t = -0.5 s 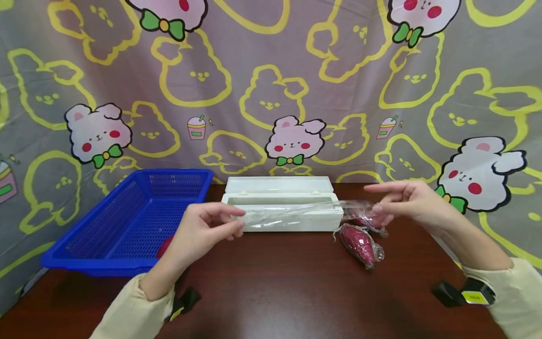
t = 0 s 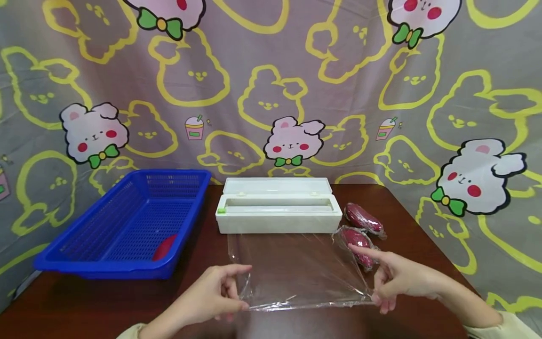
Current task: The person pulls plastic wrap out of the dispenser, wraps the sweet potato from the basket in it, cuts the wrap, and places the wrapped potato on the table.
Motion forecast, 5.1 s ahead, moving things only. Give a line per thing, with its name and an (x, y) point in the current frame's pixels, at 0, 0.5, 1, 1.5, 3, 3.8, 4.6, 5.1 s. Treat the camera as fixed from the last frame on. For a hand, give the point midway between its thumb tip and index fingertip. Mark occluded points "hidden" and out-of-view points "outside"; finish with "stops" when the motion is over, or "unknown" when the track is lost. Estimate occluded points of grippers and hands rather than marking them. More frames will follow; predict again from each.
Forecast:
red sweet potato: (164, 249) (164, 249) (164, 249) (164, 249) (164, 249) (167, 247) (165, 237) (172, 215)
clear plastic wrap sheet: (301, 271) (291, 276) stops
left hand: (251, 288) (245, 308) (245, 309) (243, 309) (166, 218) (163, 243) (161, 231) (168, 208)
right hand: (359, 272) (347, 297) (343, 300) stops

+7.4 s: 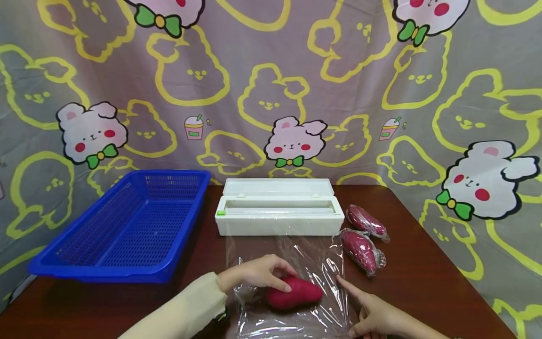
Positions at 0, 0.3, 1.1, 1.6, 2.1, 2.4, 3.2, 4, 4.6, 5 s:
red sweet potato: (294, 293) (294, 292) (295, 287) (295, 287) (295, 287) (295, 287) (291, 277) (292, 267) (292, 247) (289, 234)
clear plastic wrap sheet: (290, 273) (289, 274) (290, 274) (289, 268) (288, 263) (288, 263) (289, 258) (290, 251) (292, 244) (289, 234)
left hand: (293, 284) (291, 277) (249, 337) (250, 326) (250, 313) (250, 296) (258, 287) (261, 275) (262, 240) (266, 240)
right hand: (342, 305) (342, 305) (346, 318) (342, 315) (342, 302) (345, 295) (327, 285) (321, 267) (322, 240) (314, 235)

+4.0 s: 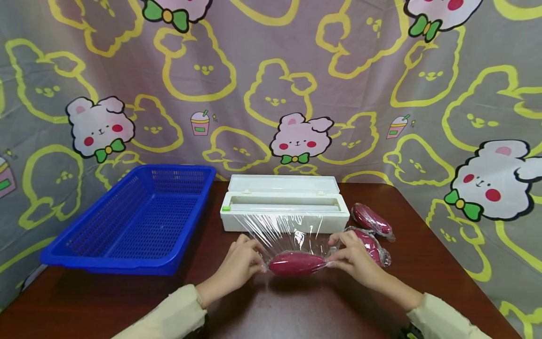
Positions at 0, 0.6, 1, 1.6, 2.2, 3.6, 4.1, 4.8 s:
red sweet potato: (296, 265) (297, 244) (294, 231) (290, 239) (287, 245) (290, 250) stops
clear plastic wrap sheet: (295, 248) (297, 241) (294, 231) (291, 236) (290, 241) (288, 242) (282, 244) (282, 244)
left hand: (265, 271) (266, 237) (271, 236) (269, 242) (268, 246) (235, 205) (233, 205) (231, 204)
right hand: (326, 264) (326, 238) (319, 233) (313, 239) (310, 245) (311, 245) (288, 213) (239, 197)

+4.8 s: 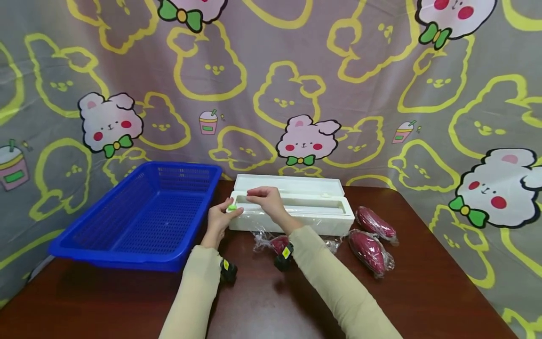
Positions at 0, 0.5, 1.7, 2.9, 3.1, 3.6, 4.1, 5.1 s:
green slide cutter: (232, 207) (232, 207) (233, 208) (262, 209) (276, 210) (291, 212) (304, 212) (324, 214)
right hand: (246, 196) (234, 206) (236, 210) (264, 211) (276, 211) (293, 213) (305, 214) (327, 217)

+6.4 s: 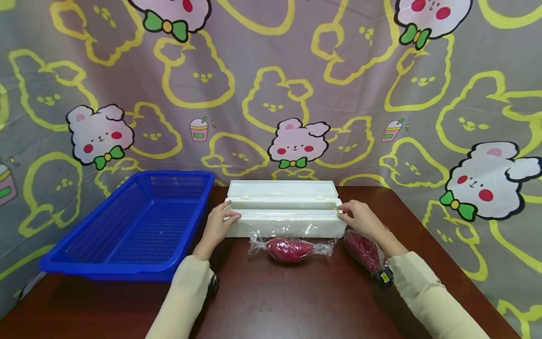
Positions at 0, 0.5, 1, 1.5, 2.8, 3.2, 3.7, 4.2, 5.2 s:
red sweet potato: (289, 250) (289, 250) (289, 250) (287, 258) (293, 279) (292, 275) (291, 282) (293, 285) (292, 258)
clear plastic wrap sheet: (289, 244) (289, 246) (288, 246) (285, 255) (295, 294) (290, 285) (287, 286) (292, 288) (294, 260)
left hand: (238, 217) (237, 212) (238, 218) (233, 215) (281, 272) (279, 280) (274, 281) (270, 283) (277, 253)
right hand: (338, 214) (333, 221) (324, 240) (322, 244) (317, 255) (307, 281) (311, 280) (313, 288) (305, 262)

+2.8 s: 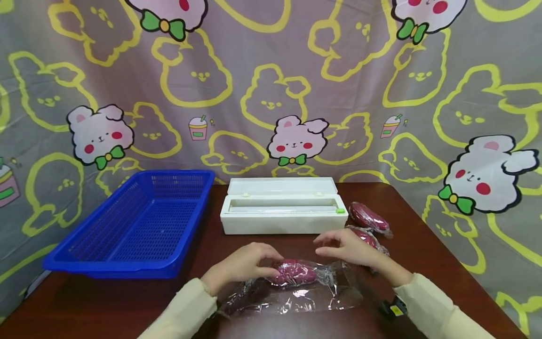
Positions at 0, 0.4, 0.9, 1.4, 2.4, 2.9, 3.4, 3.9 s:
red sweet potato: (292, 274) (291, 270) (291, 277) (293, 280) (291, 254) (291, 256) (294, 260) hidden
clear plastic wrap sheet: (292, 287) (289, 279) (286, 280) (290, 281) (291, 254) (291, 256) (294, 260) hidden
left hand: (281, 268) (278, 276) (274, 277) (270, 279) (277, 250) (277, 249) (280, 253) unknown
right hand: (316, 250) (306, 276) (310, 276) (312, 283) (304, 258) stops

